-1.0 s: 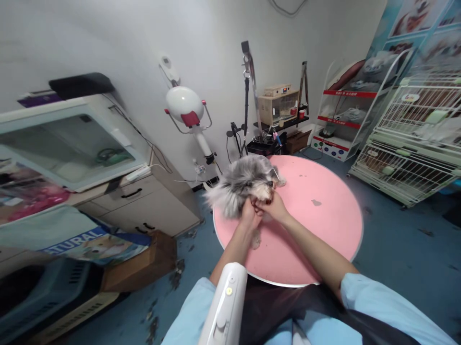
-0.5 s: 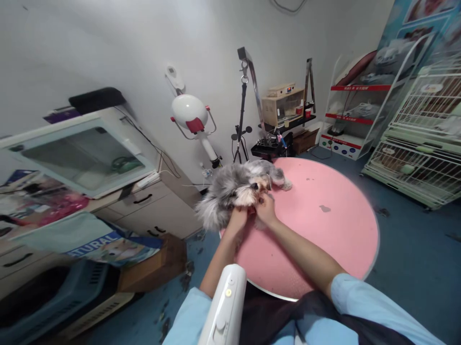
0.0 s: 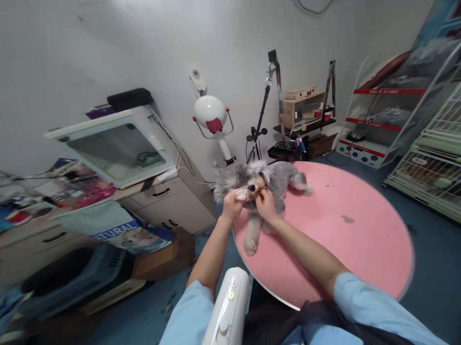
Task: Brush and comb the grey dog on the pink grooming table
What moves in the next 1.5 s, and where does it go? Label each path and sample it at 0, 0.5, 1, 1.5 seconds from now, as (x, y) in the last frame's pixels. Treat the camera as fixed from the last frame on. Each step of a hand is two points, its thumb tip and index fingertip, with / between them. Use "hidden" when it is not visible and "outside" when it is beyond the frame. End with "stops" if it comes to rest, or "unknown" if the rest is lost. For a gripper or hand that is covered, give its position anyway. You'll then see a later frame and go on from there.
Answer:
grey fluffy dog: (258, 187) (261, 188) (269, 189) (270, 189)
slicker brush with wooden handle: hidden (257, 219) (259, 224) (271, 219)
left hand: (246, 194)/(243, 193) (256, 178)/(249, 189) (255, 174)/(250, 186) (258, 186)/(252, 196)
right hand: (256, 195)/(255, 199) (258, 229)/(258, 230) (259, 226)/(261, 227) (263, 239)/(266, 237)

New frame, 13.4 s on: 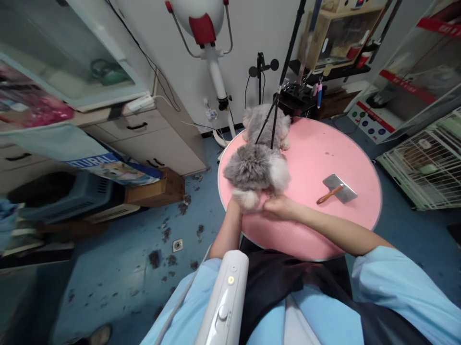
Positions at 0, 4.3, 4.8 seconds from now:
grey fluffy dog: (259, 161) (253, 153) (256, 159)
thin metal comb: hidden (265, 178) (275, 175)
right hand: (261, 211)/(266, 212) (264, 199)/(261, 200) (264, 245)/(264, 249)

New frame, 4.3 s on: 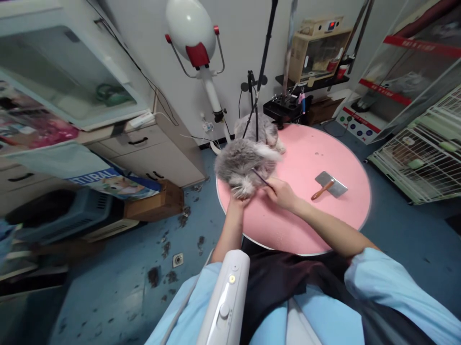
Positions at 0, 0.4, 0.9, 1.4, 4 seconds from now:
thin metal comb: (262, 179) (270, 175) (280, 171) (259, 186) (276, 160)
left hand: (239, 180)/(244, 180) (242, 176)/(253, 175) (243, 180)/(246, 177) (242, 184)/(246, 176) (241, 187)/(249, 180)
right hand: (262, 198)/(260, 201) (265, 243)/(265, 247) (278, 180)/(275, 182) (266, 190)/(266, 195) (274, 175)/(272, 177)

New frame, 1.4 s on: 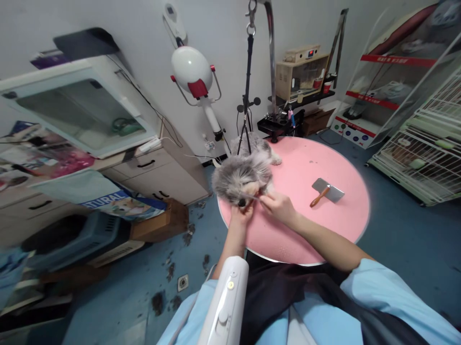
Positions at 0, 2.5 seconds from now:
thin metal comb: (256, 197) (271, 171)
right hand: (264, 200)/(265, 205) (270, 185)/(269, 188)

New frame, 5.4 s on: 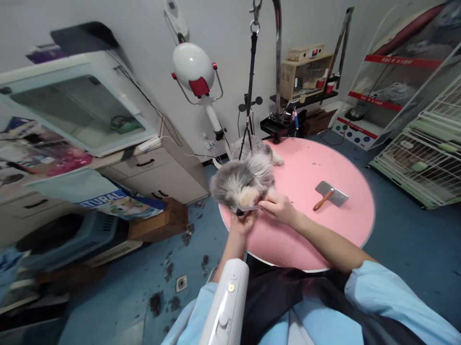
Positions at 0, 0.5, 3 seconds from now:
thin metal comb: (251, 208) (264, 187) (270, 194)

